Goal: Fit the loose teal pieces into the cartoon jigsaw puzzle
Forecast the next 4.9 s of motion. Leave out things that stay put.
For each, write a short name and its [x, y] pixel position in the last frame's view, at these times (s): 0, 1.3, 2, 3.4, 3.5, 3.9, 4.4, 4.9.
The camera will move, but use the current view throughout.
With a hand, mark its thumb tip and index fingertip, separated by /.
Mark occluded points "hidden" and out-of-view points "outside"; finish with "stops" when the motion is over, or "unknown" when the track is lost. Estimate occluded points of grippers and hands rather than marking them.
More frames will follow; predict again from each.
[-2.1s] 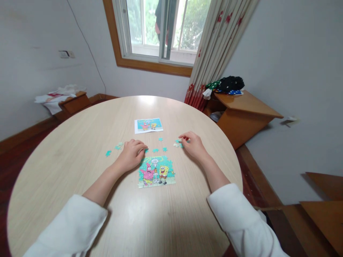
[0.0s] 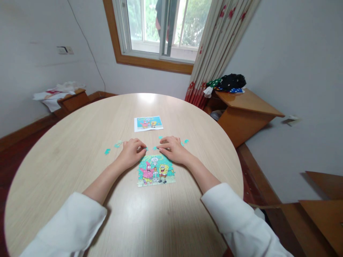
teal jigsaw piece: [155, 148] [157, 148] [157, 147] hidden hidden [178, 140] [179, 139] [175, 136]
left hand: [145, 150]/[146, 151] [141, 147]/[144, 149] [133, 142]/[138, 143] [131, 144]/[136, 146] [131, 144]/[135, 146] [132, 144]/[138, 143] [133, 143]/[137, 145] [134, 144]/[140, 148]
right hand: [159, 150]/[156, 150] [169, 144]/[164, 148] [164, 148]/[159, 148] [183, 139]/[175, 137] [186, 138]/[177, 136] [190, 138]/[182, 138] [185, 142]/[176, 142] [179, 142]/[173, 142]

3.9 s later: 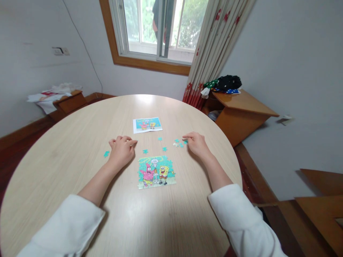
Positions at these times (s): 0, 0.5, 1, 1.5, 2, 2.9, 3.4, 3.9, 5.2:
teal jigsaw piece: [177, 141] [178, 140] [174, 137] hidden hidden [156, 150] stops
teal jigsaw piece: [185, 142] [185, 142] [185, 142] [185, 142] [185, 142] [185, 142] [185, 142] [186, 142] [166, 139]
left hand: [131, 146]/[138, 145] [132, 144]/[137, 147] [134, 146]/[139, 150] [142, 150]/[144, 153] [145, 150]/[146, 152] [145, 149]/[145, 151] [136, 143]/[132, 151] stops
right hand: [189, 139]/[181, 139] [185, 142]/[175, 143] [178, 143]/[172, 143] [166, 149]/[160, 150] [162, 153]/[154, 155] [165, 149]/[164, 149] [189, 140]/[185, 140] [190, 141]/[186, 140] [187, 139]/[180, 141]

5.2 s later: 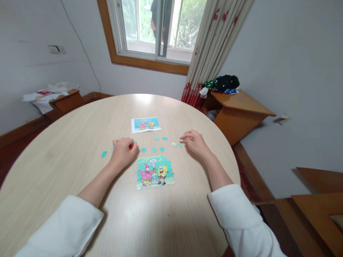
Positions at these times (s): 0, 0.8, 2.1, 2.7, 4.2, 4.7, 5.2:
right hand: [186, 138]/[179, 141] [177, 142]/[175, 141] [164, 149]/[161, 149] [168, 160]/[159, 145] [163, 150]/[161, 148] [166, 147]/[162, 147] [166, 149]/[161, 148]

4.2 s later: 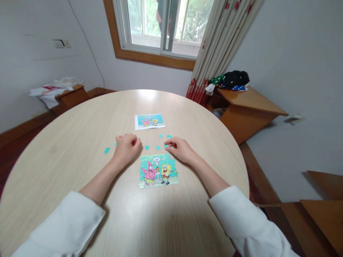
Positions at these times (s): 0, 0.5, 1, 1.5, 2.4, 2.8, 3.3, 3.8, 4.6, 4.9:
teal jigsaw piece: [147, 148] [147, 148] [147, 148] [147, 148] [147, 147] [147, 147] [146, 146] [148, 147] [156, 151] [163, 151]
left hand: [137, 140]/[133, 147] [137, 140]/[133, 147] [138, 140]/[135, 146] [141, 147]/[144, 146] [147, 147]/[145, 146] [146, 148]/[145, 147] [146, 148]/[146, 146] [148, 147]/[147, 146] [154, 151]/[149, 149] [153, 151]/[149, 149]
right hand: [167, 148]/[164, 146] [170, 145]/[165, 145] [169, 147]/[165, 146] [169, 147]/[165, 146] [169, 147]/[165, 146] [169, 148]/[165, 146] [170, 148]/[165, 146] [169, 146]/[165, 145] [157, 149]/[150, 147] [164, 150]/[155, 151]

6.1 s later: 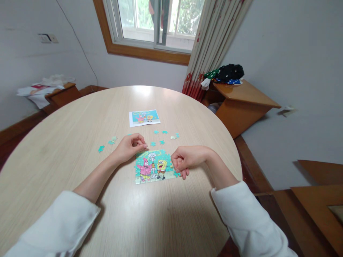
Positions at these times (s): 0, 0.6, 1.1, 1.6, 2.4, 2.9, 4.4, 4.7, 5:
teal jigsaw piece: [177, 174] [178, 169] [180, 167] [177, 164] [176, 161] [176, 163] [176, 159] [175, 161] [176, 165]
right hand: [175, 173]/[179, 172] [176, 169]/[179, 167] [179, 166]/[175, 168] [179, 166]/[174, 167] [176, 166]/[172, 166] [173, 164]/[176, 160] [173, 162]/[172, 158] [174, 163]/[172, 162] [176, 167]/[175, 164]

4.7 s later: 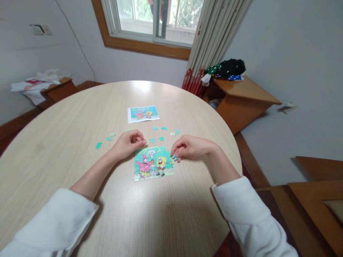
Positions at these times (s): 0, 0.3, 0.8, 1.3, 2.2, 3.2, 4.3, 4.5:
teal jigsaw piece: [175, 158] [176, 161] [177, 160] [178, 164] [177, 160] [180, 162] [185, 161] [179, 152]
right hand: [174, 160]/[172, 159] [176, 164]/[175, 161] [176, 165]/[177, 160] [177, 164]/[176, 164] [178, 160]/[174, 162] [179, 164]/[175, 164] [183, 162]/[186, 159] [177, 150]/[180, 149]

